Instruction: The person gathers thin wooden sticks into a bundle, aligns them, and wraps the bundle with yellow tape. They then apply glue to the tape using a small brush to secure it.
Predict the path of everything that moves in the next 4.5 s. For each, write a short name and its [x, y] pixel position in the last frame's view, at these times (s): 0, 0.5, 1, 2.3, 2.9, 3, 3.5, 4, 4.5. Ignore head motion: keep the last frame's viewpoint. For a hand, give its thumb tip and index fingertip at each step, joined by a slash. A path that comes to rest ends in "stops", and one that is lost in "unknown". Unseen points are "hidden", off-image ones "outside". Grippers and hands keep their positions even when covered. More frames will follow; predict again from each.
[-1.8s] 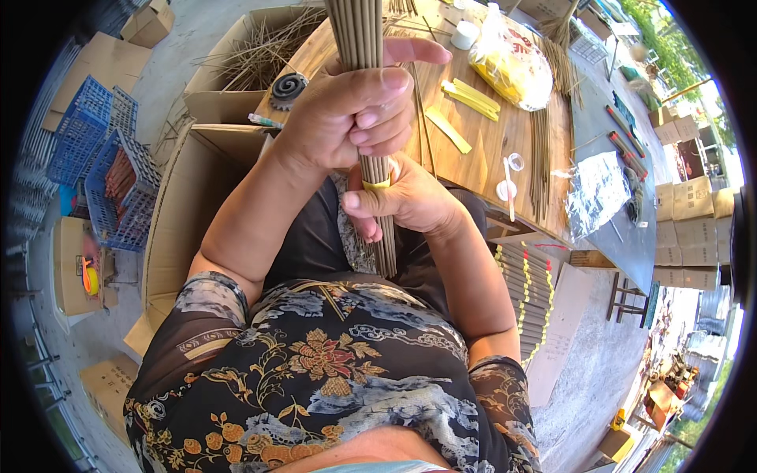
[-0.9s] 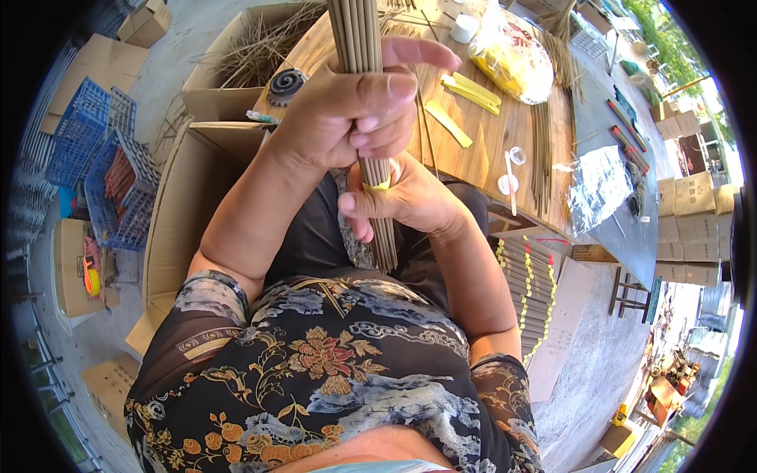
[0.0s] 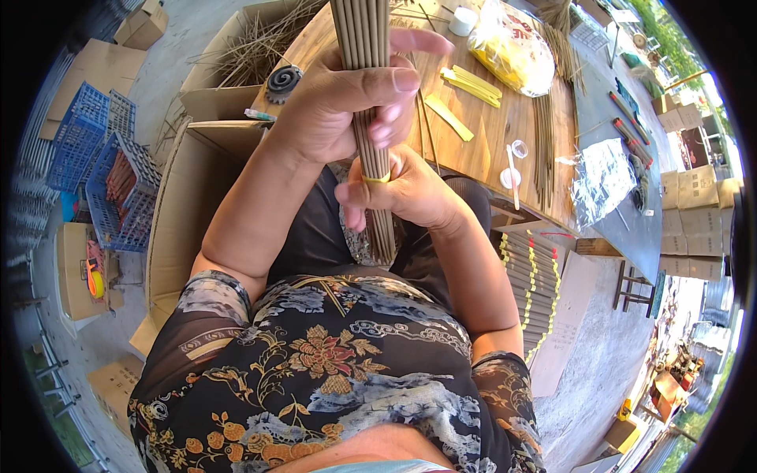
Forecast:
left hand: [408, 70]/[443, 47] [392, 93]/[452, 59] [379, 52]/[413, 26] [387, 21]/[389, 8] [376, 22]/[394, 22] [374, 24]/[394, 24] [378, 32]/[393, 29] [366, 27]/[371, 24] [349, 15]/[398, 12]
right hand: [343, 195]/[354, 204] [346, 216]/[352, 217] [339, 177]/[338, 173] [345, 135]/[353, 133] [333, 152]/[339, 154] [330, 157]/[335, 157] [330, 155]/[339, 158] [342, 139]/[356, 141] [333, 147]/[342, 159]

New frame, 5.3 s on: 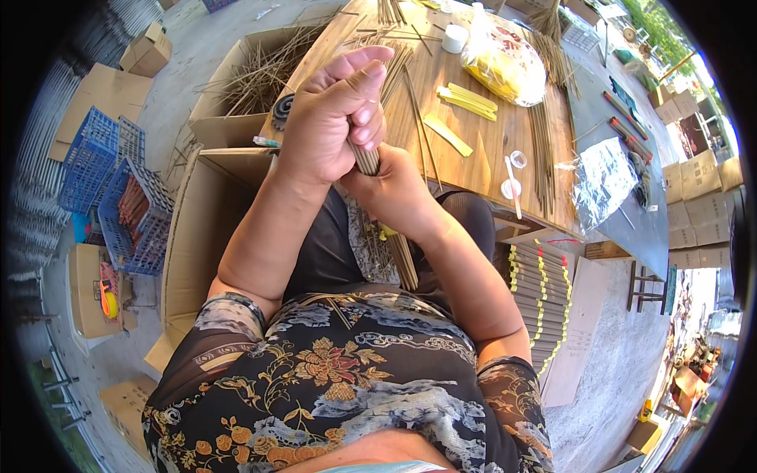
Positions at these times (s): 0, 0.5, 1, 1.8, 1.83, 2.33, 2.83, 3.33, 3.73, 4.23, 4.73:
bundle of thin wooden sticks: [369, 166] [368, 165] [370, 163] [368, 163] [368, 164] [373, 141] [398, 122] [412, 203] [333, 277] [329, 279] [333, 267]
left hand: [372, 59]/[390, 52] [380, 74]/[390, 59] [272, 30]/[339, 19] [354, 62]/[381, 40] [341, 55]/[373, 30] [415, 119]/[406, 100] [453, 113]/[434, 83] [425, 214]/[423, 195] [414, 238]/[415, 242] [391, 208]/[392, 242] [379, 212]/[388, 245]
right hand: [341, 173]/[347, 173] [343, 170]/[350, 177] [349, 168]/[349, 164] [344, 168]/[344, 166] [346, 166]/[345, 164] [352, 164]/[358, 129] [352, 172]/[352, 127] [414, 174]/[434, 169] [414, 197]/[416, 202] [401, 193]/[392, 203] [386, 227]/[383, 217]

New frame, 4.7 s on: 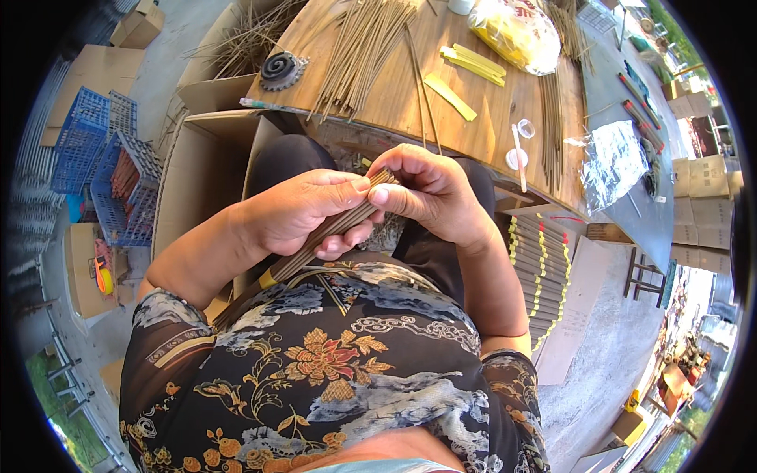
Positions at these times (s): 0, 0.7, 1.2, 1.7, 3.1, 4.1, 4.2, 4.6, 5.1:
bundle of thin wooden sticks: [313, 240] [290, 197] [288, 193] [288, 196] [290, 217] [301, 211] [301, 211] [305, 210] [308, 210]
yellow tape strip: hidden [446, 94] [444, 91] [456, 67] [355, 182] [359, 169] [358, 168] [358, 161] [359, 160]
left hand: [367, 178]/[376, 215] [338, 135]/[341, 163] [337, 134]/[340, 160] [330, 129]/[342, 155] [334, 158]/[359, 161] [342, 159]/[367, 164] [340, 157]/[367, 170] [344, 156]/[357, 187] [348, 156]/[367, 182]
right hand: [374, 195]/[372, 184] [443, 100]/[454, 93] [454, 96]/[456, 97] [453, 82]/[453, 83] [347, 167]/[352, 171] [355, 164]/[363, 174] [355, 166]/[365, 175] [357, 175]/[373, 174] [364, 171]/[386, 168]

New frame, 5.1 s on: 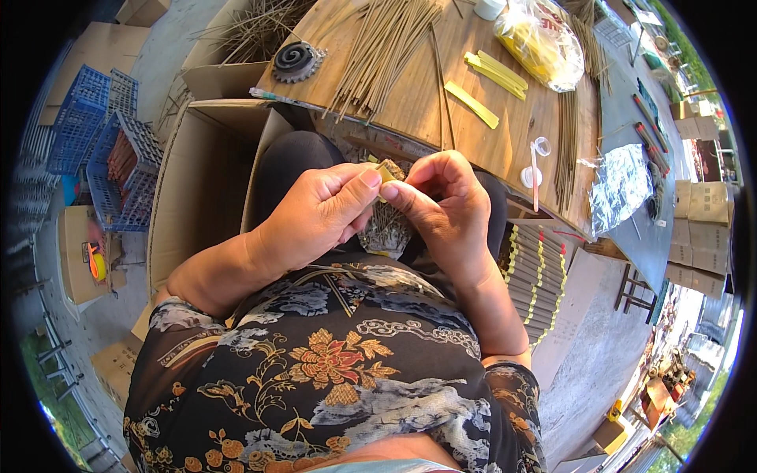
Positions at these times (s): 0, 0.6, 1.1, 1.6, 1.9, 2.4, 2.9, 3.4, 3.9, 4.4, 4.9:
bundle of thin wooden sticks: [328, 225] [345, 229] [348, 246] [353, 256] [354, 257] [355, 257] [359, 254] [355, 254] [341, 228] [363, 222] [365, 246]
yellow tape strip: [386, 176] [377, 159] [402, 205] [397, 210] [404, 209] [414, 211] [425, 238] [421, 239] [403, 200] [396, 188] [402, 214]
left hand: [377, 173]/[392, 199] [383, 192]/[392, 165] [392, 209]/[413, 179] [412, 223]/[396, 174] [418, 226]/[404, 183] [417, 229]/[409, 188] [399, 212]/[411, 186] [411, 202]/[419, 226] [384, 173]/[400, 159] [383, 183]/[394, 176] [384, 196]/[415, 193]
right hand: [390, 188]/[413, 186] [392, 203]/[392, 206] [407, 222]/[392, 209] [413, 243]/[402, 224] [420, 240]/[407, 224] [424, 245]/[420, 224] [429, 238]/[412, 221] [426, 241]/[412, 231] [427, 289]/[453, 247] [401, 212]/[408, 206] [403, 233]/[419, 225]

